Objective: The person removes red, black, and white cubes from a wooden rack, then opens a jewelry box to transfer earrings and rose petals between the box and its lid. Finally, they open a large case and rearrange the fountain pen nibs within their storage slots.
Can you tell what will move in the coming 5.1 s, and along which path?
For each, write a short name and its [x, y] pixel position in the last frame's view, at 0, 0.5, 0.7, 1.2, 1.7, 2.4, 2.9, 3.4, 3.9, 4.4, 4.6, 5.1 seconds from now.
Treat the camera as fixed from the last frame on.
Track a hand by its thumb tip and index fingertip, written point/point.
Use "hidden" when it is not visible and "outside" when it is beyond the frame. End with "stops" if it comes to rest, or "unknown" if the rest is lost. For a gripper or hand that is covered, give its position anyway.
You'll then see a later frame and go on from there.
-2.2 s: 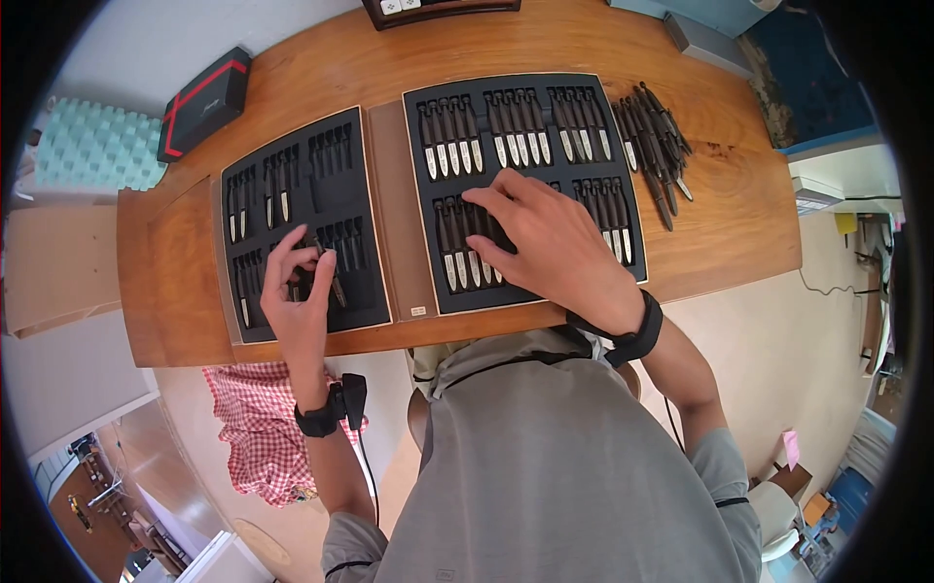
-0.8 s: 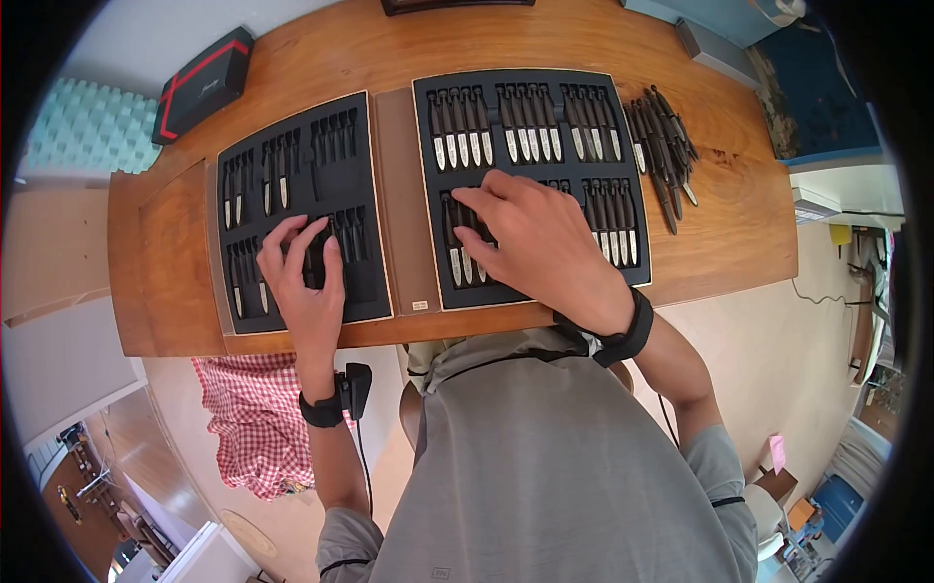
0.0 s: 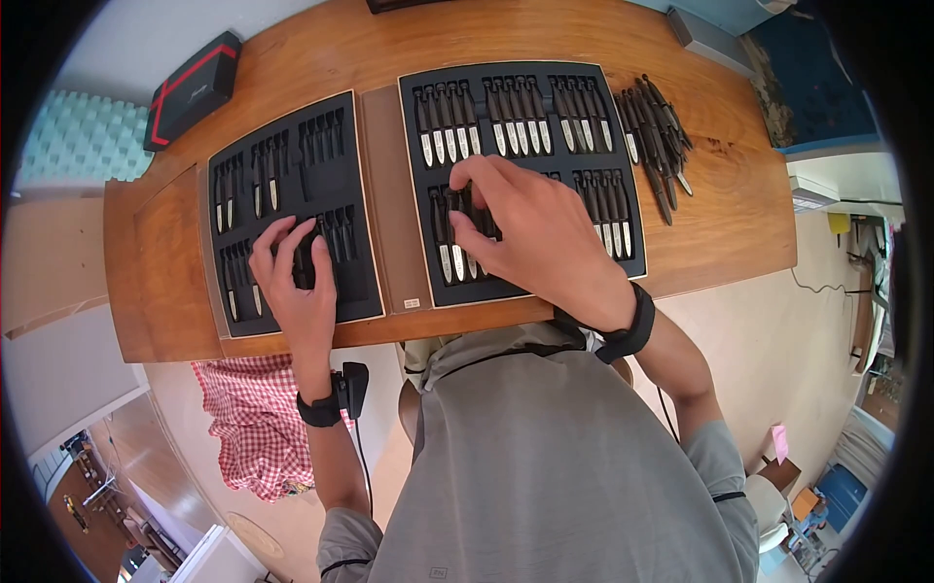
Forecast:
dark pen section with silver end: [452, 238] [452, 235] [450, 236] [353, 258] stops
right hand: [466, 214]/[469, 190] [457, 223]/[444, 189] [449, 222]/[443, 184] [340, 235]/[343, 206] [337, 227]/[346, 202] [363, 220]/[366, 197] [561, 207]/[556, 182] [577, 213]/[581, 180] [591, 215]/[596, 179] [599, 209]/[601, 178] [600, 199]/[602, 178] [604, 200]/[606, 186]

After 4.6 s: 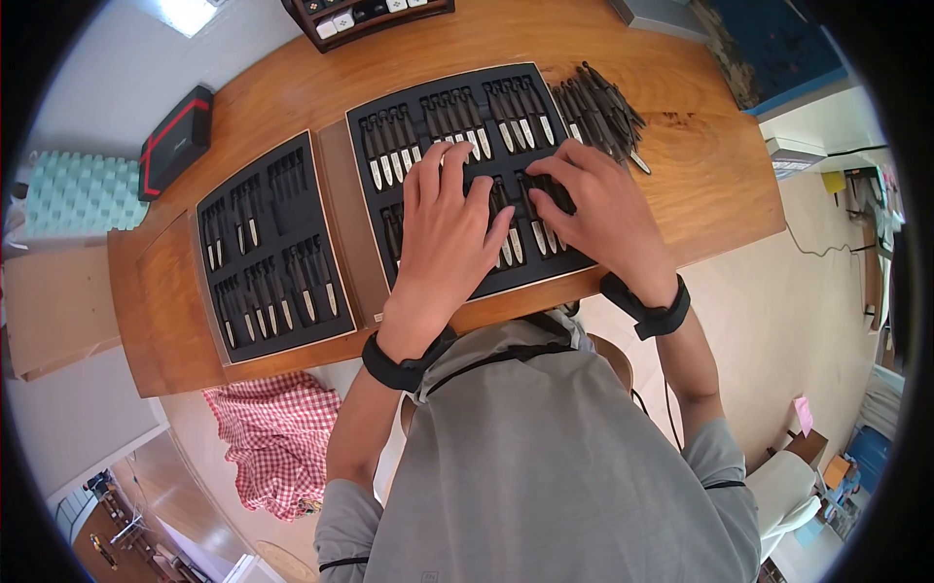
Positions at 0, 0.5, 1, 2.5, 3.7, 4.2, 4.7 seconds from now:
dark pen section with silver end: [501, 230] [501, 226] [354, 245] [311, 283] stops
left hand: [500, 212]/[483, 185] [504, 211]/[489, 193] [330, 225]/[315, 215] [309, 261]/[280, 237] [501, 218]/[499, 194] [530, 201]/[529, 176] [537, 196]/[529, 173]
right hand: [541, 194]/[541, 172] [546, 194]/[547, 180] [541, 192]/[545, 174] [538, 194]/[543, 173] [542, 201]/[543, 175] [573, 202]/[571, 172] [568, 203]/[566, 175]

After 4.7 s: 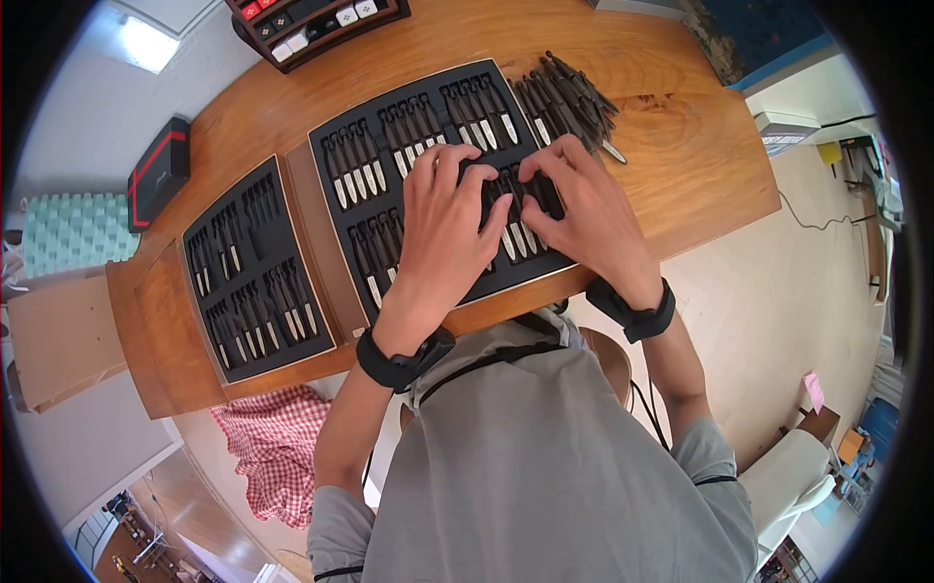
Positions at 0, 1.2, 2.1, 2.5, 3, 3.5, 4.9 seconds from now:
dark pen section with silver end: [512, 216] [515, 215] [247, 218] [256, 224] stops
dark pen section with silver end: hidden [546, 208] [499, 199] [311, 200] [277, 210] [279, 228] [277, 210]
left hand: [501, 200]/[490, 177] [509, 202]/[488, 178] [223, 199]/[217, 193] [247, 201]/[242, 192] [253, 207]/[242, 192] [256, 209]/[239, 195] [267, 225]/[246, 191]
right hand: [534, 204]/[530, 175] [541, 187]/[539, 162] [492, 179]/[494, 144] [294, 184]/[300, 151] [256, 199]/[263, 171] [267, 224]/[270, 180] [280, 233]/[271, 182]

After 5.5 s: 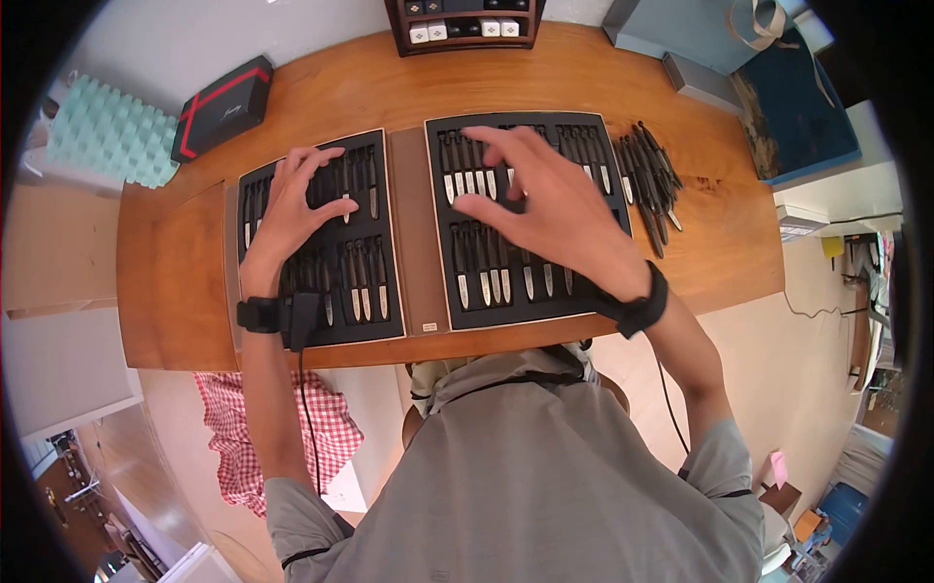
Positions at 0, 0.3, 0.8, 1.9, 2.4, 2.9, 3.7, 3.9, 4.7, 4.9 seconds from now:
dark pen section with silver end: [455, 168] [455, 168] [455, 168] [455, 168] [455, 168] [455, 168] [461, 165] [459, 165] [379, 150] [304, 173]
left hand: [351, 206]/[339, 154] [350, 212]/[345, 156] [356, 215]/[353, 168] [449, 173]/[438, 131] [454, 175]/[444, 133] [449, 171]/[438, 132] [458, 167]/[450, 129] [458, 167]/[451, 133] [365, 129]/[349, 110] [290, 150]/[279, 130]
right hand: [466, 206]/[476, 137] [592, 225]/[606, 171] [632, 240]/[631, 215] [466, 191]/[470, 130] [466, 195]/[472, 126] [465, 191]/[474, 127] [466, 193]/[472, 129] [466, 193]/[472, 129] [468, 189]/[476, 125] [457, 171]/[459, 125]

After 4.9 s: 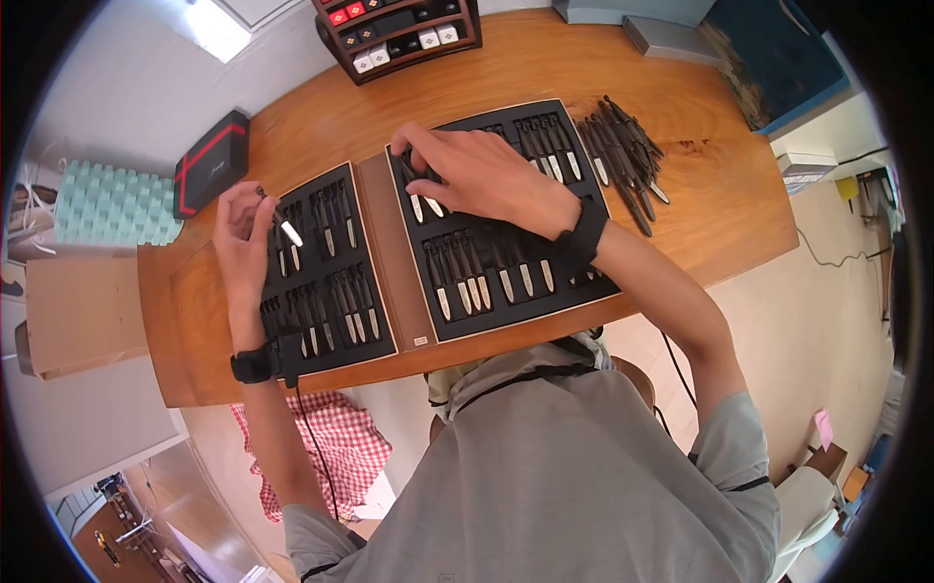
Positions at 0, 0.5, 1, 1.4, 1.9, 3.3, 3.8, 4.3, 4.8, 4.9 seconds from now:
dark pen section with silver end: [282, 220] [250, 259] [255, 270] [263, 328] [277, 330] hidden [273, 333] stops
dark pen section with silver end: [423, 181] [343, 212] [307, 252] [299, 263] [303, 239] stops
left hand: [267, 201]/[255, 184] [242, 233]/[239, 219] [250, 249]/[245, 235] [256, 307]/[248, 291] [271, 318]/[262, 302] [267, 320]/[262, 308] [435, 239]/[431, 217] [481, 225]/[480, 203] [471, 166]/[462, 139] [475, 164]/[463, 137]
right hand: [416, 191]/[407, 147] [330, 202]/[328, 170] [294, 241]/[291, 213] [286, 249]/[281, 225] [289, 217]/[294, 202] [386, 153]/[386, 141] [509, 191]/[501, 167] [546, 230]/[541, 203] [510, 182]/[499, 130] [505, 189]/[494, 129]

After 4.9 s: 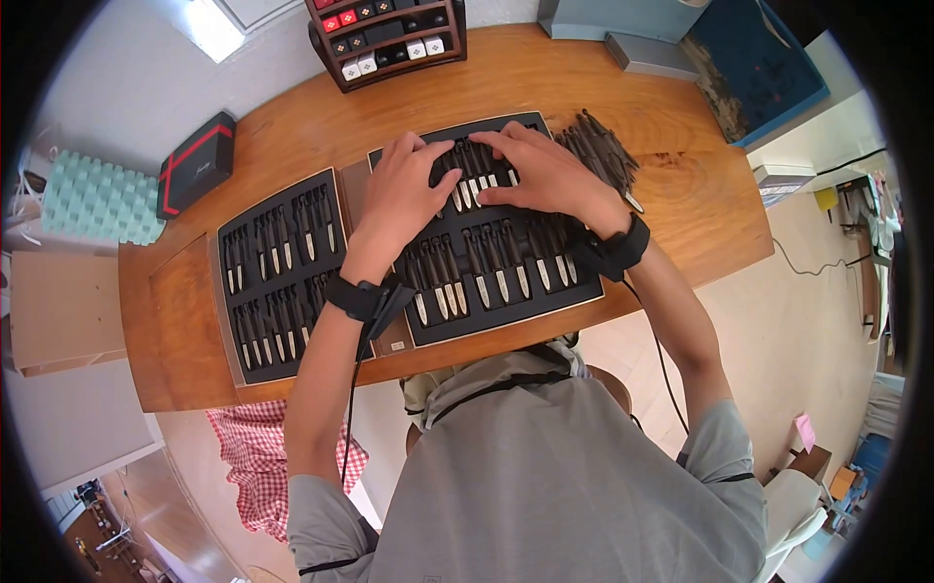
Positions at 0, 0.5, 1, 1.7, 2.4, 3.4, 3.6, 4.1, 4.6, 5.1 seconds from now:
dark pen section with silver end: [461, 173] [463, 176] [467, 200] [468, 206] [468, 221] [270, 229] [253, 251] [233, 260] [249, 256] [249, 254]
dark pen section with silver end: [480, 166] [480, 166] [480, 166] [480, 166] [480, 166] [477, 169] [467, 169] [319, 218] [316, 230] [314, 228]
left hand: [455, 173]/[444, 147] [465, 175]/[447, 146] [467, 180]/[450, 161] [467, 182]/[449, 171] [479, 206]/[458, 184] [295, 201]/[289, 188] [246, 233]/[243, 224] [230, 232]/[223, 215] [244, 235]/[238, 224] [245, 236]/[238, 229]
right hand: [484, 197]/[474, 140] [482, 198]/[471, 140] [485, 198]/[475, 137] [482, 197]/[478, 135] [486, 196]/[482, 135] [480, 187]/[478, 134] [460, 162]/[466, 127] [307, 207]/[310, 171] [306, 221]/[317, 192] [305, 215]/[316, 196]

